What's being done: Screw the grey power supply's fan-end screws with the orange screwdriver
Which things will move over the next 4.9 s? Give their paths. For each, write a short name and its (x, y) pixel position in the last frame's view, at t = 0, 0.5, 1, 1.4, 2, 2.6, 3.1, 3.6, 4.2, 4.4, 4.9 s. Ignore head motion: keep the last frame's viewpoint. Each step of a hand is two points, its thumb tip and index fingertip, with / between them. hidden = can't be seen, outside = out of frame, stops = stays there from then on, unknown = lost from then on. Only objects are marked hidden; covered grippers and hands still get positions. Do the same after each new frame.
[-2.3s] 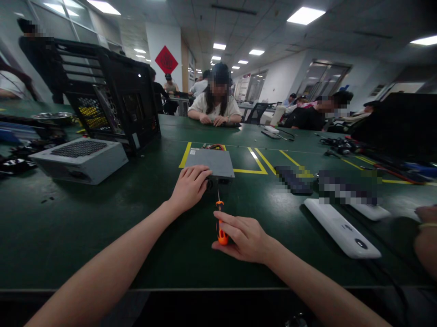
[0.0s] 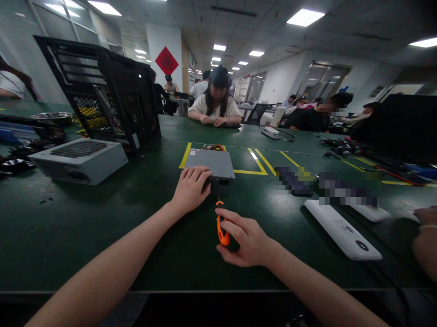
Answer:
orange and black screwdriver: (221, 213) (231, 214) (196, 220) (192, 216) (208, 227) (258, 213) (261, 214) (251, 204) (233, 226) (237, 231) (243, 221)
small screw: hidden hidden hidden hidden hidden hidden (223, 204) (214, 188) (213, 189) (220, 197) (232, 184)
left hand: (209, 184)/(213, 174) (212, 184)/(212, 174) (213, 182)/(211, 174) (211, 182)/(212, 174) (213, 181)/(211, 172) (216, 209)/(217, 208) (223, 205)/(222, 203) (214, 187)/(212, 188) (217, 185)/(213, 191) (223, 193)/(222, 195) (224, 196)/(223, 193)
right hand: (220, 248)/(219, 227) (220, 235)/(229, 218) (222, 224)/(217, 220) (196, 239)/(184, 230) (204, 256)/(198, 249) (271, 215)/(266, 211) (279, 215)/(271, 212) (261, 204)/(257, 205) (231, 215)/(225, 224) (236, 220)/(230, 228) (242, 212)/(236, 215)

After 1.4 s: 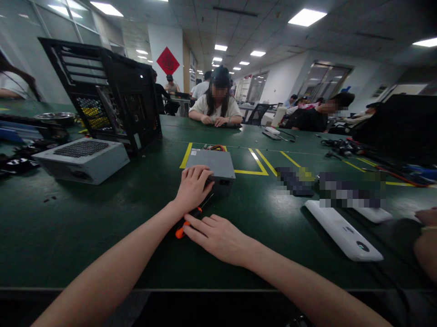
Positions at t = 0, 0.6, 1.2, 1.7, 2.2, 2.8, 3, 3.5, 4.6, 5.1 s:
orange and black screwdriver: (193, 215) (209, 227) (259, 213) (261, 214) (252, 204) (233, 226) (238, 231) (244, 221) (244, 218) (247, 213)
small screw: hidden hidden hidden (224, 204) (215, 188) (214, 189) (221, 197) (233, 184) hidden hidden
left hand: (212, 182)/(213, 174) (214, 181)/(212, 172) (217, 209)/(218, 208) (224, 205)/(223, 203) (215, 187)/(212, 188) (217, 185)/(214, 191) (224, 193)/(222, 195) (225, 196)/(224, 193) (229, 206)/(231, 205) (229, 205)/(231, 203)
right hand: (197, 238)/(185, 230) (205, 255)/(199, 248) (271, 215)/(267, 211) (280, 215)/(272, 212) (261, 204)/(258, 205) (232, 215)/(226, 223) (237, 220)/(230, 227) (243, 212)/(236, 215) (240, 215)/(240, 214) (244, 225)/(252, 209)

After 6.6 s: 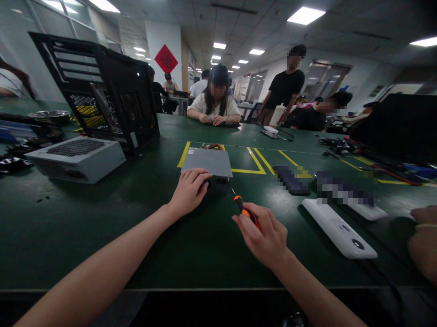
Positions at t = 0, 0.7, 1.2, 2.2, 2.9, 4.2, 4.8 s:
left hand: (206, 184)/(212, 177) (207, 184)/(213, 176) (206, 184)/(212, 176) (206, 184)/(212, 176) (212, 194)/(224, 188) (210, 194)/(224, 187) unknown
right hand: (239, 219)/(235, 218) (243, 218)/(242, 217) (240, 221)/(241, 218) (243, 216)/(244, 213) (232, 227)/(231, 223) (234, 226)/(235, 225) (234, 223)/(236, 217)

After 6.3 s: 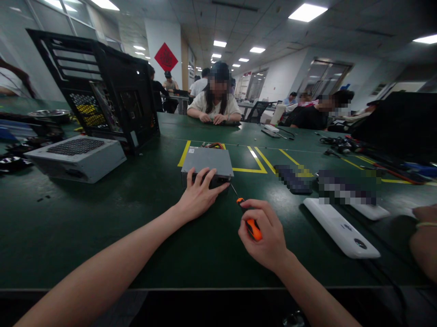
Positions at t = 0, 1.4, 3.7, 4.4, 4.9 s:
orange and black screwdriver: (244, 209) (255, 199) (92, 176) (110, 167) (65, 201)
grey power supply with coloured cables: (208, 164) (208, 164) (34, 221) (49, 216) (33, 242)
right hand: (244, 221)/(244, 220) (254, 213)/(246, 203) (48, 226)/(69, 183) (70, 210)/(93, 170) (34, 265)/(40, 217)

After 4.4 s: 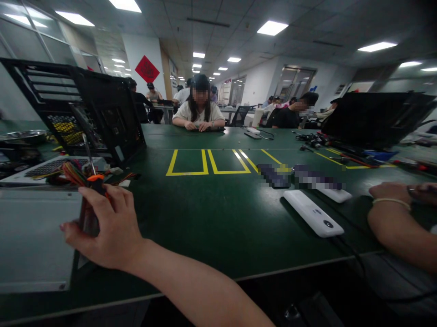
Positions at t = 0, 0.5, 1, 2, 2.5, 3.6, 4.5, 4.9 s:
orange and black screwdriver: (98, 185) (57, 221) (171, 256) (238, 174) hidden hidden hidden hidden
grey power supply with coloured cables: (40, 238) (27, 262) (112, 255) (213, 185) (200, 175) stops
right hand: (60, 229)/(81, 190) (30, 282)/(33, 238) (156, 299)/(149, 276) (231, 175)/(233, 168) (221, 165)/(220, 163) (223, 179)/(220, 176) stops

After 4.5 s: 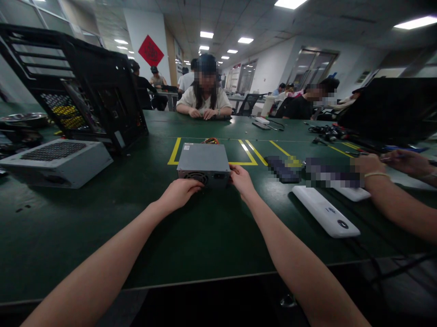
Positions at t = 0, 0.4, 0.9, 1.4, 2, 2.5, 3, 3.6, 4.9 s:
orange and black screwdriver: hidden hidden hidden (242, 161) (217, 223) (215, 226) (214, 227) (217, 223) (217, 210)
left hand: (199, 188)/(205, 187) (203, 193)/(206, 194) (202, 192)/(204, 193) (210, 184)/(210, 183) (203, 176)/(204, 179) (204, 175)/(204, 180) (207, 176)/(205, 184) (203, 173)/(209, 179) (203, 183)/(207, 181)
right hand: (228, 170)/(225, 166) (228, 170)/(225, 166) (228, 169)/(226, 166) (237, 164)/(241, 158) (220, 218)/(213, 217) (217, 223)/(209, 222) (213, 225)/(211, 226) (220, 220)/(215, 218) (220, 208)/(215, 206)

